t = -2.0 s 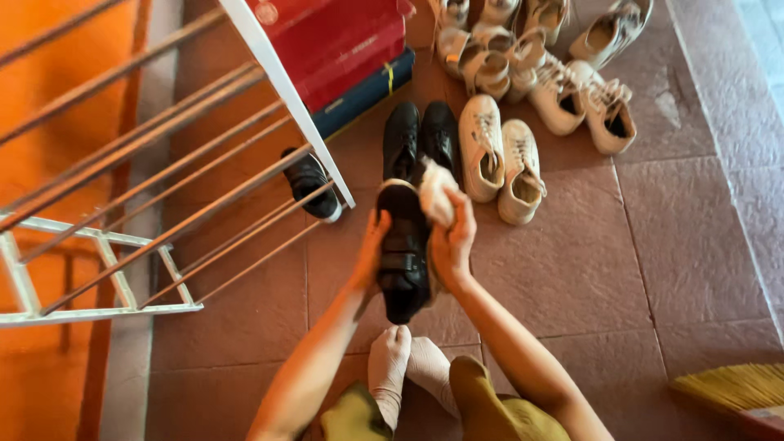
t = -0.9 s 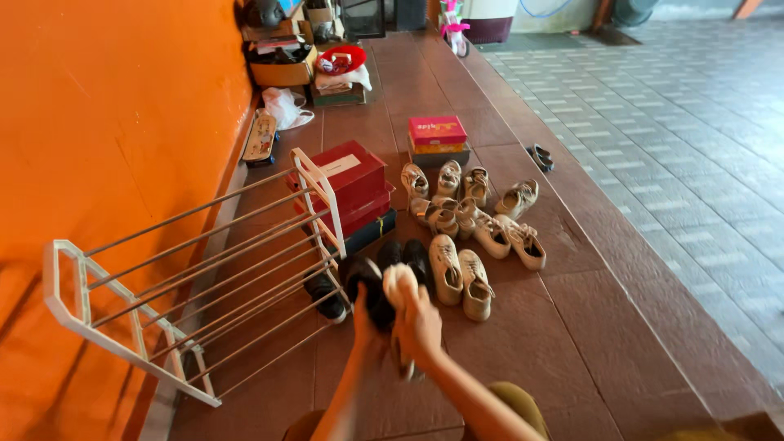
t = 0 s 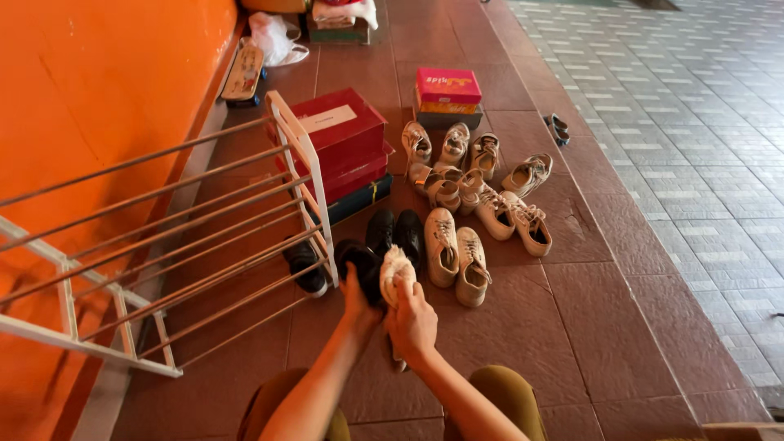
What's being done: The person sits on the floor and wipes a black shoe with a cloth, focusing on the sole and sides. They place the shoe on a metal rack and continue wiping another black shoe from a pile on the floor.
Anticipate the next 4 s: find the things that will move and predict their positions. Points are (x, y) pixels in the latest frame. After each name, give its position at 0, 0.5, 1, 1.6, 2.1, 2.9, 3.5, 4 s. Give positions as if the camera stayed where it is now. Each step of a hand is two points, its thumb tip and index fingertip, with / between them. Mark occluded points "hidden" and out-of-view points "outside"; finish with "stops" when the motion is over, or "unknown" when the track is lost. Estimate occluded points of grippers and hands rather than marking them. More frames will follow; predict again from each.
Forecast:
black velcro-strap sneaker: (360, 269) (356, 268) (399, 276) (367, 276) (377, 286) (348, 259) (369, 256) (375, 261)
off-white wiping cloth: (396, 277) (409, 285) (422, 309) (390, 312) (409, 281) (373, 328) (406, 261) (413, 278)
left hand: (348, 264)/(366, 262) (336, 258)/(368, 259) (386, 296)/(394, 278) (357, 275)/(369, 273) (373, 288)/(371, 266) (347, 266)/(331, 247) (377, 281)/(338, 249) (376, 272)/(365, 253)
right hand: (393, 302)/(396, 279) (425, 305)/(423, 290) (417, 304)/(426, 287) (393, 278)/(396, 269) (412, 262)/(420, 252) (375, 300)/(376, 284) (395, 276)/(398, 262) (403, 276)/(406, 262)

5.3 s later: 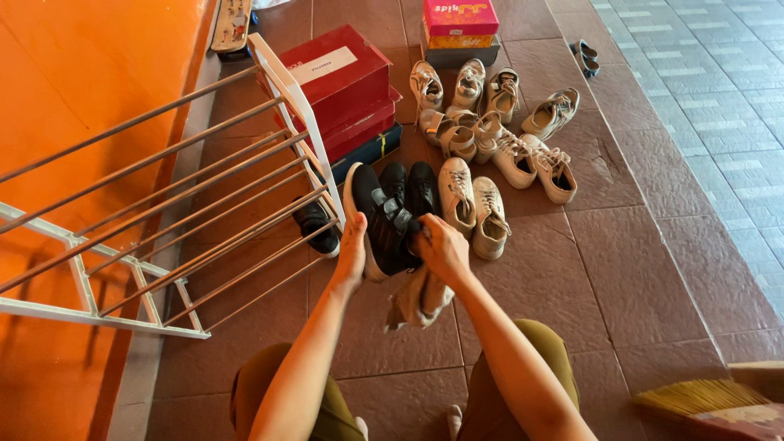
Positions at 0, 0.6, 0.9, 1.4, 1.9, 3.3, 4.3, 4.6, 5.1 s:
black velcro-strap sneaker: (380, 220) (394, 248) (394, 248) (399, 251) (396, 250) (365, 224) (413, 255) (403, 254) (399, 296)
off-white wiping cloth: (419, 294) (404, 208) (403, 205) (411, 211) (404, 204) (392, 256) (450, 215) (432, 229) (410, 220)
left hand: (358, 216)/(365, 209) (405, 251)/(388, 219) (407, 258)/(391, 220) (413, 266)/(393, 226) (397, 243)/(387, 224) (322, 216)/(343, 201) (388, 221)/(424, 230) (376, 223)/(408, 232) (409, 262)/(406, 269)
right hand: (419, 233)/(421, 223) (405, 234)/(404, 222) (418, 222)/(413, 208) (421, 224)/(421, 207) (408, 231)/(410, 205) (392, 284)/(388, 273) (458, 230)/(454, 216) (432, 244)/(430, 229) (432, 245)/(421, 238)

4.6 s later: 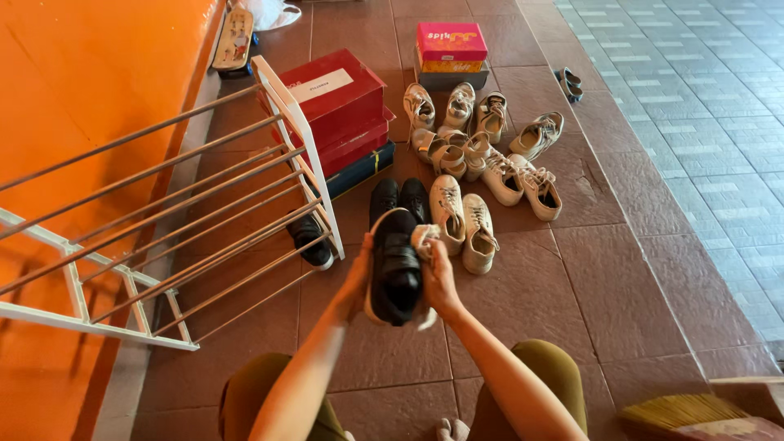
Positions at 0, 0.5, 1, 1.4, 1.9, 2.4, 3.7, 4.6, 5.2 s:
black velcro-strap sneaker: (396, 266) (391, 307) (375, 309) (351, 317) (318, 312) (303, 270) (286, 231) (285, 239) (285, 239)
off-white wiping cloth: (425, 241) (403, 231) (400, 250) (425, 324) (390, 358) (357, 332) (349, 292) (388, 320) (406, 319)
black lace-up sneaker: (383, 198) (383, 198) (383, 198) (383, 198) (383, 198) (383, 198) (383, 198) (380, 250) (379, 267)
left hand: (370, 235)/(401, 244) (401, 274)/(399, 280) (374, 279)/(380, 274) (344, 276)/(361, 277) (294, 289)/(327, 290) (304, 273)/(292, 273) (290, 249)/(277, 231) (363, 283)/(367, 280) (367, 269)/(375, 274)
right hand: (425, 256)/(422, 241) (424, 256)/(414, 250) (422, 261)/(412, 246) (412, 278)/(413, 269) (337, 337)/(349, 323) (326, 286)/(329, 281) (326, 247)/(331, 234) (376, 294)/(378, 286) (424, 289)/(427, 281)

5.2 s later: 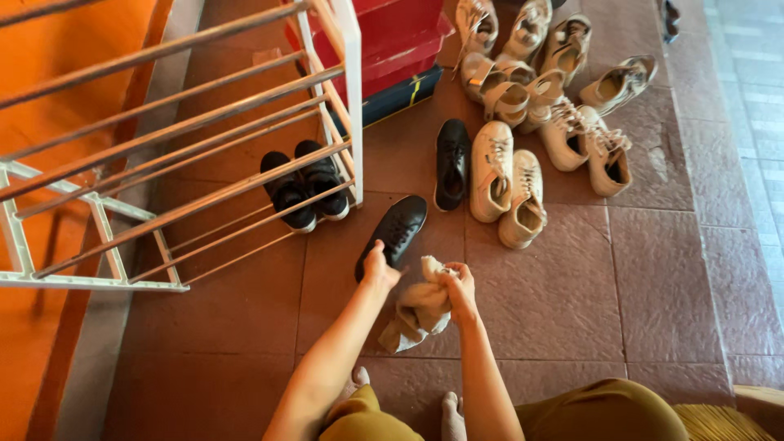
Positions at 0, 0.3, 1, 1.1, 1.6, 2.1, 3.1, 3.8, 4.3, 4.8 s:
off-white wiping cloth: (418, 306) (464, 281) (470, 293) (482, 257) (441, 262) (448, 233) (468, 227) (487, 252) (454, 237) (456, 234)
black lace-up sneaker: (392, 238) (384, 239) (463, 209) (451, 218) (419, 235) (412, 238) (411, 229) (420, 217) (431, 221) (416, 226)
left hand: (378, 239)/(386, 242) (373, 242)/(376, 241) (446, 269)/(449, 248) (445, 271)/(445, 256) (425, 270)/(421, 260) (431, 266)/(431, 249) (428, 262)/(421, 265) (368, 234)/(393, 227) (412, 242)/(420, 235) (410, 245)/(417, 241)
right hand: (443, 276)/(447, 266) (478, 262)/(486, 247) (473, 307)/(478, 298) (489, 275)/(489, 260) (449, 280)/(460, 258) (453, 254)/(462, 239) (469, 247)/(478, 228) (510, 240)/(526, 216) (460, 260)/(464, 240) (458, 254)/(456, 243)

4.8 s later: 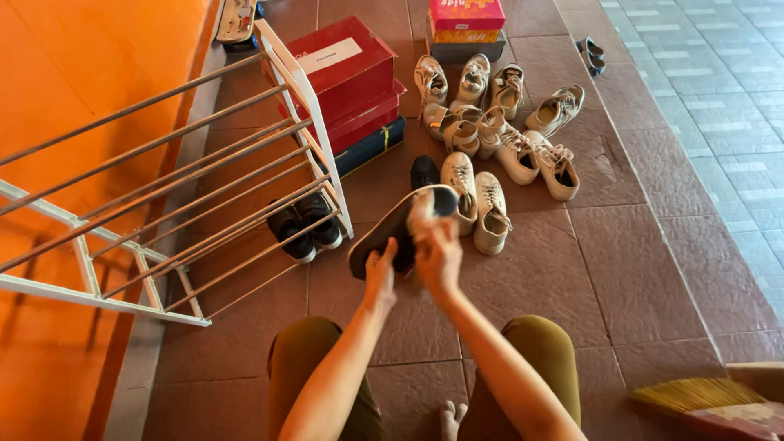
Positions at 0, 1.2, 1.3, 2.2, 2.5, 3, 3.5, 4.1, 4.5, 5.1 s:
off-white wiping cloth: (424, 217) (430, 222) (428, 221) (424, 201) (408, 208) (468, 208) (458, 198) (452, 207) (475, 199) (406, 237)
black lace-up sneaker: (402, 230) (404, 221) (398, 226) (389, 244) (381, 241) (403, 232) (417, 223) (415, 221) (434, 221) (377, 212)
left hand: (393, 239)/(400, 237) (388, 235)/(395, 233) (391, 237)/(399, 237) (404, 260)/(406, 257) (404, 258)/(409, 262) (389, 249)/(397, 244) (397, 244)/(421, 243) (395, 240)/(418, 241) (391, 234)/(390, 234) (379, 225)/(352, 207)
right hand: (429, 234)/(424, 224) (427, 236)/(427, 209) (424, 238)/(421, 212) (426, 225)/(434, 205) (416, 226)/(427, 206) (472, 201)/(483, 196) (448, 217)/(472, 200) (419, 230)/(451, 203) (443, 211)/(479, 184) (405, 250)/(415, 229)

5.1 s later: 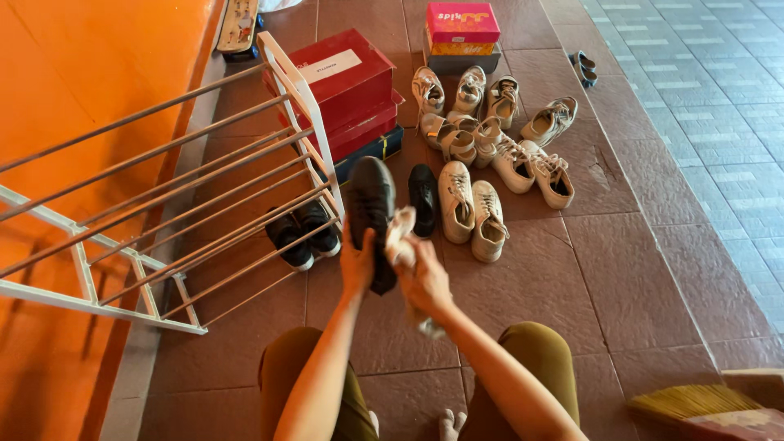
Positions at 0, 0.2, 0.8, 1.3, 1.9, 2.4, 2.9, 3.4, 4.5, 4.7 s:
off-white wiping cloth: (402, 245) (443, 206) (423, 225) (400, 255) (462, 261) (427, 220) (413, 249) (436, 241) (382, 267) (420, 239)
black lace-up sneaker: (372, 220) (415, 247) (406, 236) (387, 235) (391, 241) (417, 257) (379, 240) (421, 264) (374, 253) (398, 267)
left hand: (374, 233)/(347, 215) (418, 263)/(387, 225) (402, 264)/(382, 224) (383, 257)/(393, 251) (391, 244)/(383, 237) (412, 272)/(408, 249) (387, 249)/(400, 247) (419, 259)/(405, 235) (355, 237)/(356, 232) (380, 238)/(383, 231)
right hand: (401, 258)/(410, 237) (437, 220)/(447, 202) (423, 237)/(435, 222) (403, 279)/(408, 254) (459, 277)/(456, 252) (429, 246)/(435, 225) (401, 280)/(423, 249) (439, 258)/(440, 232) (391, 292)/(385, 269) (414, 258)/(422, 239)

